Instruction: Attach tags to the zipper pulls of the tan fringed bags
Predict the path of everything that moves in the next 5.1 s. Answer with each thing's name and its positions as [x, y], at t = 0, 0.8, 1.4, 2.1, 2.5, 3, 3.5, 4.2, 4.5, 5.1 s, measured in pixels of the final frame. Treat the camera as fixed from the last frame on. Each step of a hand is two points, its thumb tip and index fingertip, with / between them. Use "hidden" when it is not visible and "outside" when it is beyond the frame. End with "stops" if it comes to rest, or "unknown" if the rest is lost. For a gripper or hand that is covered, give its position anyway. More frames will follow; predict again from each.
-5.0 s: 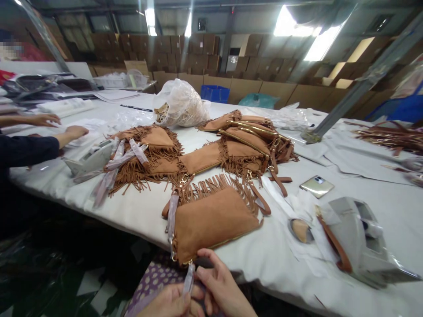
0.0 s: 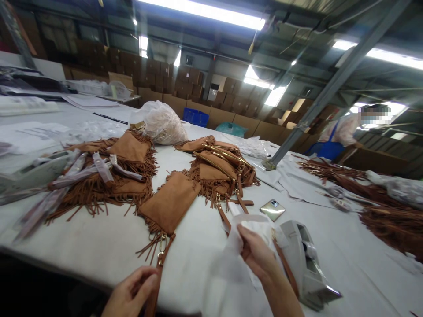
tan fringed bag: [169, 203] [168, 201] [168, 201] [168, 200] [169, 200] [169, 200] [168, 199] [166, 199] [165, 198] [157, 200]
long white tissue sleeve: [237, 251] [184, 303] [184, 311] [201, 281] [205, 261] [200, 258] [197, 255] [189, 258] [180, 287] outside
left hand: [164, 269]/[167, 273] [192, 274]/[186, 286] [186, 273]/[183, 292] [171, 282]/[178, 282] [188, 262]/[195, 260] [189, 262]/[193, 266] [184, 259]/[186, 267] [171, 266]/[180, 240] [143, 254]/[150, 267] outside
right hand: [237, 224]/[233, 232] [187, 294]/[195, 314] [183, 297]/outside [204, 261]/[207, 267] [209, 251]/[209, 254] [203, 250]/[201, 253] [195, 252]/[189, 260] [173, 259]/[171, 259] [159, 283]/[157, 287] [155, 260]/[154, 261]

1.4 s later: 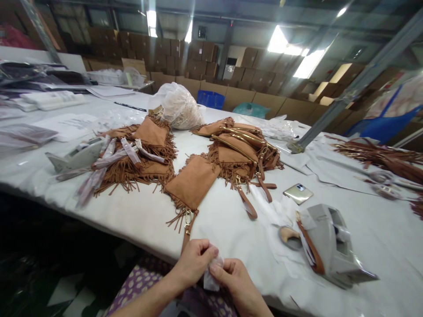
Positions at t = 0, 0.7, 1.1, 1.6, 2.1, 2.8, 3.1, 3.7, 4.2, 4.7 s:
tan fringed bag: [192, 181] [192, 181] [193, 181] [193, 180] [192, 180] [190, 179] [190, 178] [183, 179] [182, 185] [184, 184]
long white tissue sleeve: [213, 273] [227, 252] [231, 236] [226, 232] [223, 230] [216, 231] [209, 254] [144, 278] [128, 284] [141, 271]
left hand: [213, 244]/[211, 259] [199, 250]/[205, 251] [215, 235]/[221, 234] [216, 235]/[220, 239] [211, 232]/[213, 239] [200, 236]/[207, 216] [175, 224]/[182, 236] [148, 273]/[149, 280] [139, 268]/[134, 277] [147, 256]/[145, 266]
right hand: [212, 262]/[212, 278] [230, 235]/[232, 241] [235, 227]/[234, 230] [229, 225]/[227, 229] [222, 227]/[215, 233] [202, 231]/[200, 231] [189, 249]/[188, 252] [184, 231]/[183, 232] [167, 222]/[169, 224] [174, 218]/[177, 221]

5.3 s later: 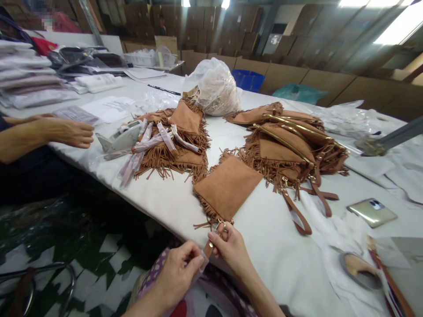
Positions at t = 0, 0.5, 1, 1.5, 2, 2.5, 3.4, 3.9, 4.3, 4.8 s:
long white tissue sleeve: [195, 271] [194, 276] [198, 262] [206, 258] [207, 252] [197, 272] [205, 258] [205, 263] [204, 259] [205, 256]
left hand: [200, 255]/[198, 264] [200, 255]/[196, 264] [207, 233]/[203, 240] [211, 235]/[210, 242] [212, 232]/[211, 232] [215, 234]/[212, 241] [211, 243]/[212, 254] [212, 242]/[210, 252] [210, 242]/[207, 248] [208, 252]/[217, 251]
right hand: [209, 231]/[220, 233] [217, 226]/[217, 236] [216, 230]/[217, 238] [221, 224]/[223, 241] [222, 230]/[223, 249] [221, 235]/[217, 251] [222, 227]/[220, 246] [213, 235]/[215, 254] [210, 239]/[213, 251] [209, 234]/[212, 247]

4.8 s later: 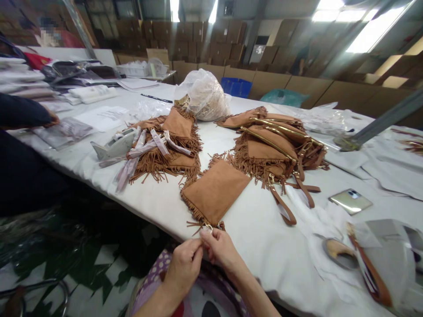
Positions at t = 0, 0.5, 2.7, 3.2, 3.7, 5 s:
long white tissue sleeve: [198, 248] [189, 268] hidden hidden [202, 249] [204, 249]
left hand: [201, 245]/[210, 243] [180, 267]/[184, 258] unknown
right hand: [202, 228]/[205, 241] [206, 228]/[208, 241] outside [329, 303]/[319, 307] [208, 244]/[209, 255] [206, 242]/[210, 257]

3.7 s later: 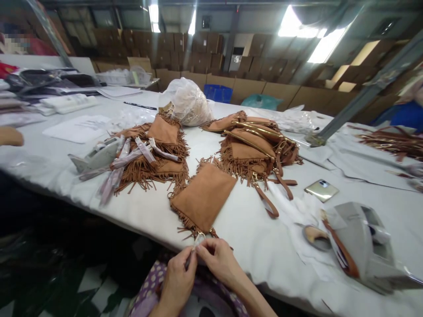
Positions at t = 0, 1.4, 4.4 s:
long white tissue sleeve: [193, 252] [195, 251] [205, 245]
left hand: [195, 251]/[200, 256] [194, 253]/[196, 244] [213, 243]/[208, 247]
right hand: [198, 246]/[200, 257] [196, 245]/[201, 259] [407, 210]/[412, 207]

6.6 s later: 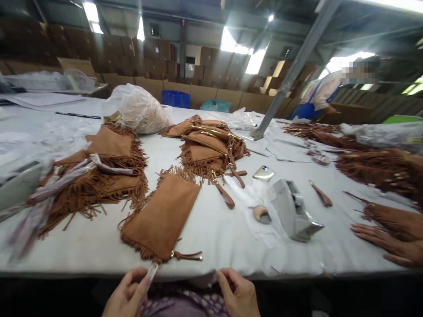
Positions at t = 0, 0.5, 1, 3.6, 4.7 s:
small white tissue piece: hidden hidden hidden [257, 212] [197, 227]
left hand: [149, 274]/[148, 273] [181, 267]/[186, 251] [187, 254]/[189, 250] [189, 234]/[190, 242] [185, 229]/[185, 234]
right hand: [218, 268]/[216, 277] [286, 241]/[280, 236] [267, 217]/[262, 221] [267, 204]/[260, 212] [198, 223]/[203, 236]

